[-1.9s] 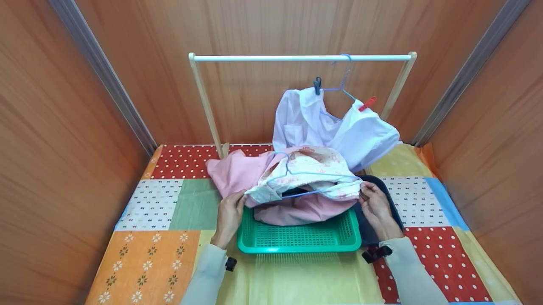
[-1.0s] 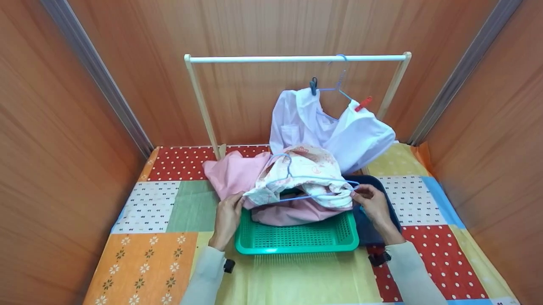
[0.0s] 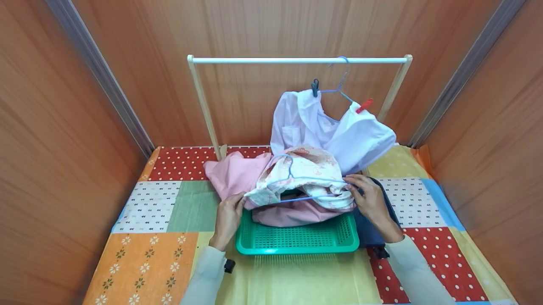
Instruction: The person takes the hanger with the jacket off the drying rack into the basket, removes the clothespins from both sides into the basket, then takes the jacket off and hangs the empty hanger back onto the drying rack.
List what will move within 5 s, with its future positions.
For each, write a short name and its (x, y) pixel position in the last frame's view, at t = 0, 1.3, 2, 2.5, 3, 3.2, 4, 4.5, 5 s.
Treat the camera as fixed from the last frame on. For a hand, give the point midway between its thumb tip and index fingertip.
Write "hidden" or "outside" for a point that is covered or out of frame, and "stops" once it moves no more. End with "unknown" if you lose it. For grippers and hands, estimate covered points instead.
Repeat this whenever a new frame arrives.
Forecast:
blue wire hanger: (301, 186) (301, 188) (304, 188) (311, 186) (323, 183) (328, 181) (340, 158) (332, 139) (317, 122)
right hand: (342, 182) (343, 183) (350, 182) (361, 180) (374, 178) (379, 177) (395, 169) (388, 157) (372, 139)

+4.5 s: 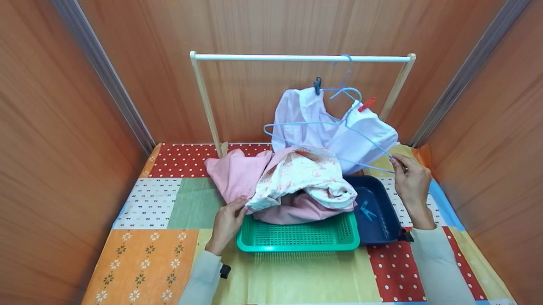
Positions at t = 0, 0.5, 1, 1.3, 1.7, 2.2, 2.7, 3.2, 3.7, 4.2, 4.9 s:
blue wire hanger: (334, 139) (319, 121) (303, 109) (295, 98) (281, 93) (264, 87) (253, 93) (252, 103) (240, 102) stops
right hand: (389, 157) (374, 138) (357, 121) (346, 109) (330, 102) (309, 97) (298, 100) (293, 109) (294, 115) (316, 133) (344, 167)

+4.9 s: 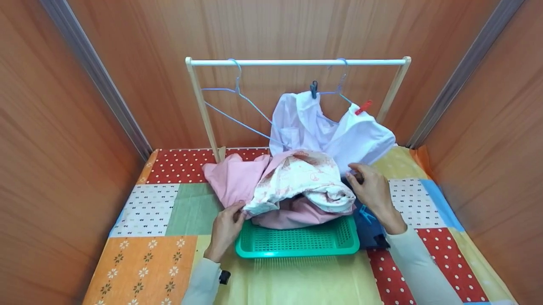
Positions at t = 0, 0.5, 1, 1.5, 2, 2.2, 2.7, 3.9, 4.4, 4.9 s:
left hand: (241, 208) (236, 204) (235, 205) (234, 204) (251, 202) (264, 209) (271, 225) (211, 190) (216, 197) (217, 187)
right hand: (343, 170) (343, 190) (341, 195) (338, 194) (326, 202) (318, 211) (311, 225) (321, 152) (313, 156) (308, 164)

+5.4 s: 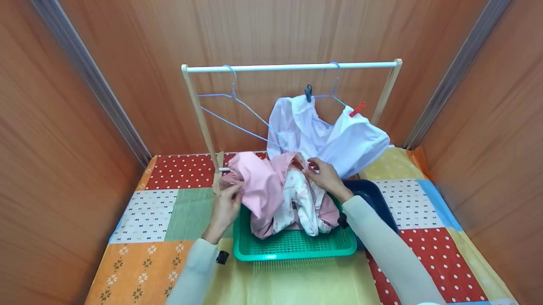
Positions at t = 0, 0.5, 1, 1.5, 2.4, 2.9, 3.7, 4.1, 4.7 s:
left hand: (240, 188) (268, 214) (255, 202) (264, 202) (265, 210) (243, 183) (237, 181) (239, 180) (251, 174)
right hand: (303, 166) (302, 163) (300, 170) (295, 209) (304, 219) (306, 177) (294, 175) (295, 175) (299, 169)

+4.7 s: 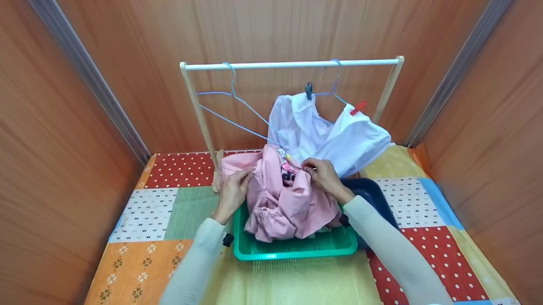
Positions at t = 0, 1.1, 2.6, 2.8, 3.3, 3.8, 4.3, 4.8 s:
pink jacket with floral lining: (282, 194) (284, 207) stops
left hand: (250, 173) (280, 230) (243, 200) (239, 200) (238, 201) (238, 204) (233, 205) (242, 205)
right hand: (299, 168) (298, 216) (299, 178) (295, 174) (284, 170) (280, 173) (283, 172) (286, 171)

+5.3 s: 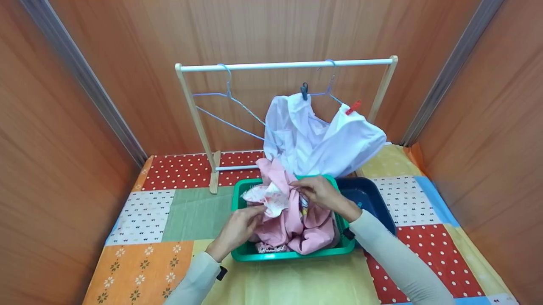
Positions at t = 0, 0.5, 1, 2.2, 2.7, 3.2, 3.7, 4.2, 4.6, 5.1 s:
pink jacket with floral lining: (288, 211) (289, 214) (288, 216) (292, 215) (292, 216) (293, 216) (292, 217) (292, 221) stops
left hand: (261, 213) (273, 236) (272, 241) (302, 233) (297, 231) (287, 223) (283, 216) (281, 218) (282, 219) (280, 226)
right hand: (290, 188) (287, 212) (288, 227) (280, 173) (278, 175) (293, 185) (292, 203) (290, 218) (291, 222) (289, 226)

